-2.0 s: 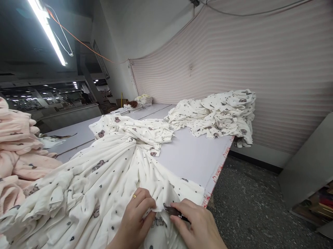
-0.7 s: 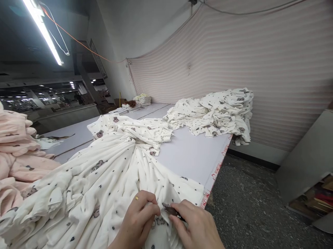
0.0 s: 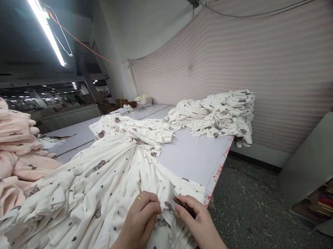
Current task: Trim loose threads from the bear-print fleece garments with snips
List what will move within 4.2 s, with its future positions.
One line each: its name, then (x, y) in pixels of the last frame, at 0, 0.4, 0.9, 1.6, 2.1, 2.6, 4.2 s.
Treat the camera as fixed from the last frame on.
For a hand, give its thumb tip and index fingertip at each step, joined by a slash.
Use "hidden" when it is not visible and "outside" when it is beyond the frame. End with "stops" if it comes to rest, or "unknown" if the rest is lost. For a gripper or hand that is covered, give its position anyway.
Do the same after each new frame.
black thread snips: (183, 205) (177, 213) (176, 213) (176, 211) (171, 203) (171, 196) (200, 212)
left hand: (151, 209)/(158, 216) (152, 208)/(159, 217) (153, 207)/(159, 215) (153, 207)/(159, 213) (158, 192)/(159, 195) (158, 192)/(160, 193) unknown
right hand: (175, 206)/(171, 203) (174, 214)/(168, 211) (172, 216)/(166, 210) (170, 212)/(165, 209) (165, 198)/(163, 193) (164, 194)/(164, 196) (192, 210)/(192, 207)

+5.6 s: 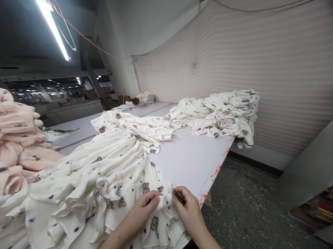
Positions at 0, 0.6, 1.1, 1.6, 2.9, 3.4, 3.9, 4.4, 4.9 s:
black thread snips: (179, 197) (171, 202) (170, 202) (192, 204) (178, 181) (172, 194) (161, 199) (170, 199) (182, 192)
white bear-print fleece garment: (117, 181) (113, 183) (115, 182) (117, 181) (107, 180) (110, 181) stops
left hand: (160, 197)/(164, 199) (158, 194)/(161, 193) (160, 198)/(164, 195) (120, 168)/(119, 171) (132, 187)/(131, 180) (150, 200)/(154, 197) (154, 195)/(156, 189) (154, 193)/(156, 195) (121, 171)/(122, 173)
right hand: (176, 196)/(174, 196) (166, 202)/(164, 191) (165, 202)/(163, 193) (183, 204)/(184, 198) (170, 182)/(171, 183) (172, 194)/(167, 193) (162, 200)/(155, 196) (162, 199)/(160, 193) (172, 193)/(173, 187)

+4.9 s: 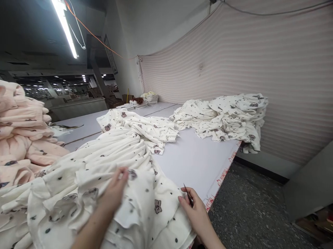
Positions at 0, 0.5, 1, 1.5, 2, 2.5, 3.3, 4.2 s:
black thread snips: (189, 196) (188, 187) (183, 198) (175, 206) (164, 207) (165, 207) (164, 211) (163, 197)
white bear-print fleece garment: (118, 181) (114, 183) (117, 175) (117, 176) (117, 176) (117, 176) (117, 175) (118, 172)
left hand: (128, 171)/(129, 173) (106, 160)/(106, 166) (152, 183)/(150, 186) (143, 200)/(146, 198) (142, 203)/(144, 209) (141, 204)/(143, 214) (141, 206)/(142, 214) (152, 189)/(154, 184)
right hand: (179, 196)/(179, 191) (184, 186)/(182, 186) (173, 195)/(173, 190) (170, 203)/(167, 203) (160, 209)/(154, 200) (158, 209)/(154, 199) (158, 216)/(154, 206) (158, 194)/(155, 188)

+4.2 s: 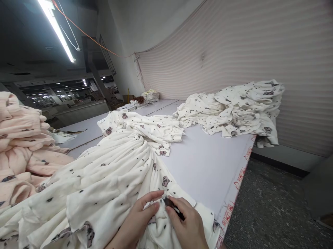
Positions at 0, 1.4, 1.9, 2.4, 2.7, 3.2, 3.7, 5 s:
black thread snips: (175, 208) (174, 211) (196, 199) (194, 210) (177, 214) (179, 203) (179, 209) (177, 199)
left hand: (162, 201)/(163, 193) (167, 206)/(169, 198) (99, 167)/(100, 171) (163, 196)/(162, 199) (145, 187)/(142, 193) (159, 203)/(161, 202) (159, 205)/(161, 210) (163, 196)/(163, 200)
right hand: (169, 205)/(165, 197) (176, 211)/(171, 200) (193, 199)/(191, 199) (181, 205)/(178, 202) (166, 219)/(166, 209) (171, 197)/(168, 200) (174, 209)/(169, 207) (168, 197)/(169, 200)

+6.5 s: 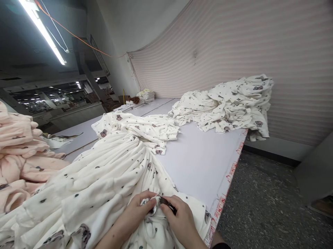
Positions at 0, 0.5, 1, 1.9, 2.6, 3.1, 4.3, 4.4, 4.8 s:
black thread snips: (168, 205) (169, 204) (190, 205) (204, 237) (197, 239) (194, 216) (184, 213) (188, 215) (183, 216)
white bear-print fleece garment: (116, 185) (115, 188) (116, 188) (120, 202) (115, 200) (116, 195) (114, 194) stops
left hand: (158, 198)/(159, 198) (158, 200)/(161, 199) (121, 180)/(122, 179) (173, 218)/(177, 219) (169, 232)/(178, 231) (175, 211)/(174, 216) (175, 212)/(174, 211) (175, 211)/(175, 211) (175, 209)/(173, 207)
right hand: (164, 204)/(160, 201) (165, 204)/(161, 203) (184, 204)/(183, 201) (195, 237)/(195, 223) (191, 238)/(184, 236) (187, 211)/(184, 205) (176, 211)/(172, 213) (178, 213)/(173, 211) (182, 215)/(177, 210)

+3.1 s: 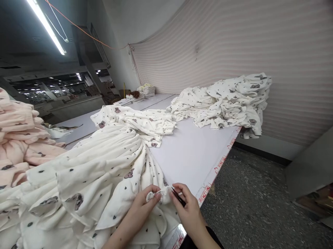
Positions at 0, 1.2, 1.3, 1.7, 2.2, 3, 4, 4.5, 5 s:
black thread snips: (178, 198) (169, 194) (172, 196) (169, 198) (172, 208) (174, 163) (175, 197) (170, 193) (172, 195)
white bear-print fleece garment: (109, 176) (108, 176) (108, 176) (107, 176) (105, 180) (109, 174) (113, 167) stops
left hand: (161, 193)/(160, 197) (161, 193)/(161, 194) (161, 193)/(161, 193) (161, 191)/(160, 190) (89, 151)/(89, 160) (142, 177)/(142, 165) (145, 190)/(146, 199) (148, 190)/(147, 201) (148, 194)/(158, 195)
right hand: (172, 193)/(171, 189) (162, 193)/(159, 194) (163, 194)/(160, 193) (167, 197)/(164, 193) (166, 213)/(167, 204) (166, 163)/(166, 169) (168, 197)/(166, 192) (165, 191)/(161, 188) (167, 195)/(163, 188)

